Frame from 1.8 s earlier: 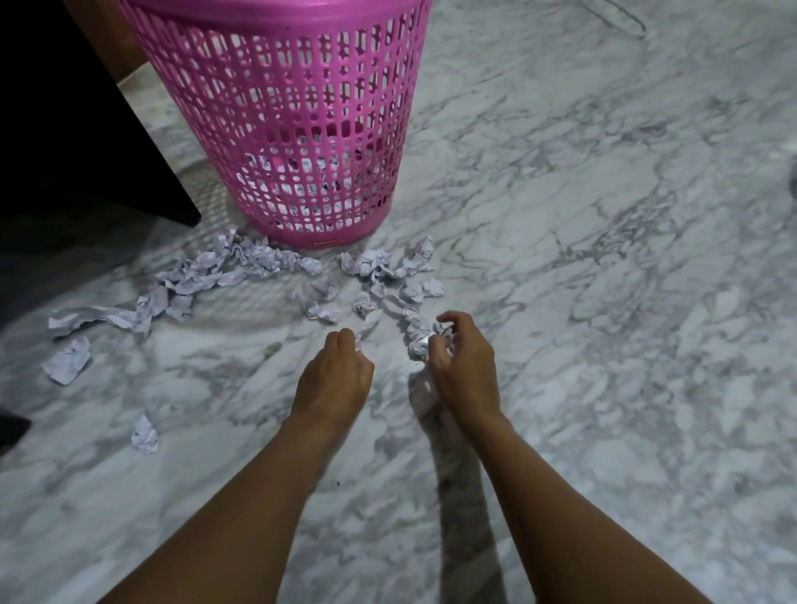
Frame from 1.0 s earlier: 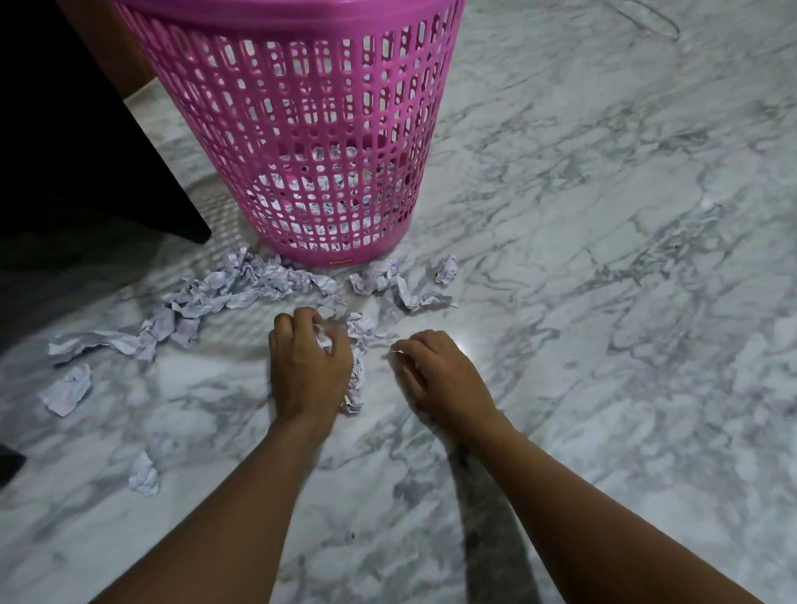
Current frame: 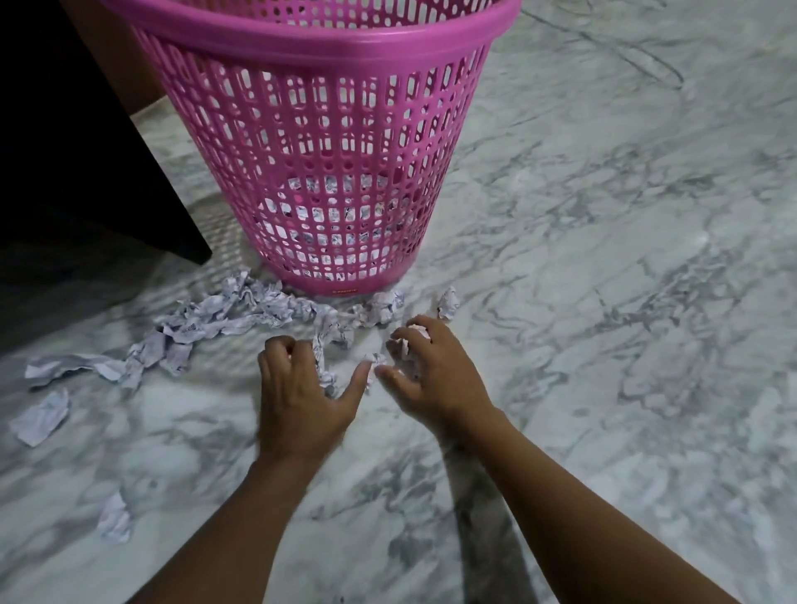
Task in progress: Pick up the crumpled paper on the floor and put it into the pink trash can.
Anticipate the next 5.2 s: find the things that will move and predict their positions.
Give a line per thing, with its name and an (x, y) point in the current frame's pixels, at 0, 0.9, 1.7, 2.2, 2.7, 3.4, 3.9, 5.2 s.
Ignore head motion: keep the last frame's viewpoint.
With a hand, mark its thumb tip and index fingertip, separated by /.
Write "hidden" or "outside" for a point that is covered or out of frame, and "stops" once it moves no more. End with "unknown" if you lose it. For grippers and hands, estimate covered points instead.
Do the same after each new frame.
bunch of crumpled white paper: (324, 367) (365, 343) (368, 337) (368, 323) (334, 345) (319, 360) (297, 368) hidden
bunch of crumpled white paper: (408, 340) (430, 304) (390, 296) (403, 295) (473, 300) (385, 337) (373, 308) (260, 322)
left hand: (361, 363)/(311, 361) (370, 354)/(352, 338) (379, 346)/(362, 324) (367, 338)/(359, 330) (343, 338)/(333, 371) (326, 349)/(313, 381) (304, 361)/(292, 385) (145, 466)/(135, 479)
right hand: (381, 362)/(397, 347) (421, 304)/(423, 301) (376, 298)/(389, 279) (387, 303)/(388, 291) (453, 304)/(459, 298) (373, 348)/(383, 327) (356, 317)/(369, 302) (240, 334)/(248, 297)

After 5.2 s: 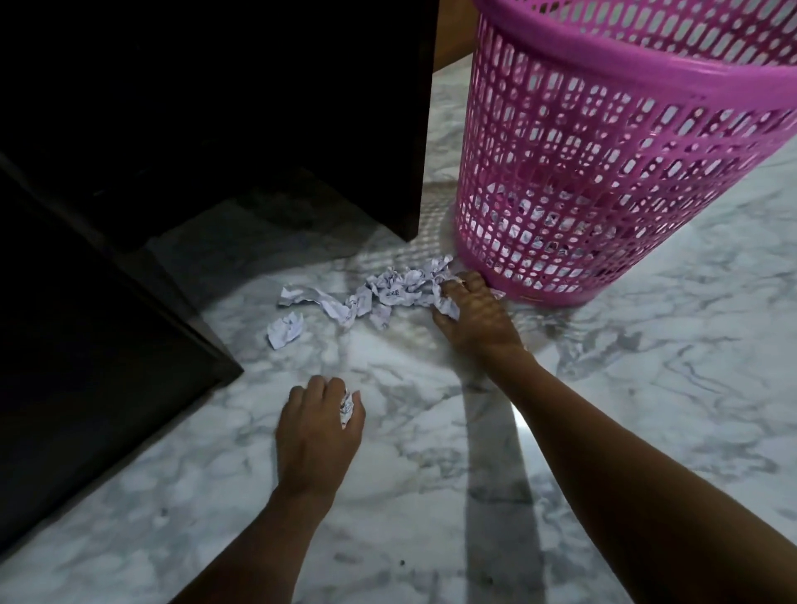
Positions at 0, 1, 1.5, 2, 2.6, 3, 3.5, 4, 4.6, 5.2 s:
pink plastic trash can: (598, 149) (598, 149) (598, 149) (598, 149) (598, 149) (598, 149) (620, 132) (622, 130) (623, 128) (619, 123)
bunch of crumpled white paper: (448, 305) (416, 295) (386, 313) (415, 300) outside (634, 84) hidden hidden hidden hidden
clump of crumpled paper strips: (389, 291) (373, 301) (365, 312) (383, 288) outside (564, 90) hidden hidden hidden hidden
flat crumpled paper scrap: (285, 330) (308, 294) hidden hidden hidden hidden hidden hidden hidden hidden
left hand: (347, 394)/(337, 401) (332, 305)/(329, 295) (367, 318)/(362, 299) (383, 288)/(391, 293) outside outside/(619, 41) (459, 143)/(429, 131) (345, 405)/(339, 367) (377, 267)/(369, 278) (393, 271)/(396, 281)
right hand: (431, 311)/(441, 281) (397, 308)/(394, 263) (367, 324)/(366, 293) (393, 311)/(389, 302) outside (634, 42)/(636, 4) (566, 69)/(575, 83) (561, 59)/(560, 73) (568, 56)/(565, 73) (564, 61)/(569, 70)

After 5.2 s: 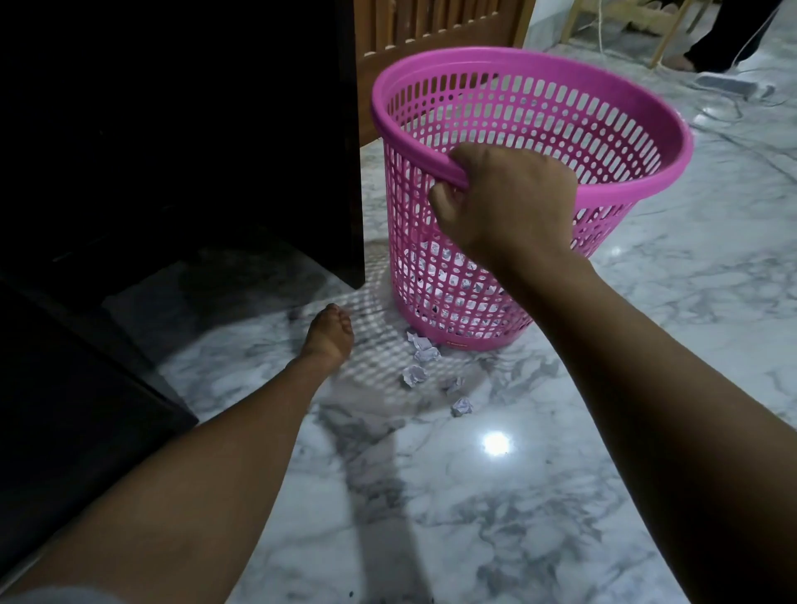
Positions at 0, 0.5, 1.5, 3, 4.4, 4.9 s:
pink plastic trash can: (504, 197) (498, 195) (489, 193) (484, 200) (485, 204) (486, 207)
crumpled paper wad: (423, 349) (423, 349) (419, 349) (434, 372) (448, 397) (388, 280)
crumpled paper ball: (461, 407) (461, 407) (461, 407) (461, 407) (461, 399) (391, 283)
left hand: (342, 316)/(344, 325) (435, 376)/(409, 365) (424, 351)/(418, 343) (443, 373)/(428, 387) (465, 406)/(457, 402) (406, 264)/(402, 268)
right hand: (440, 166)/(450, 168) (442, 165)/(448, 162) (449, 172)/(454, 171) (454, 172)/(455, 170) (453, 169)/(453, 164) (465, 185)/(469, 195)

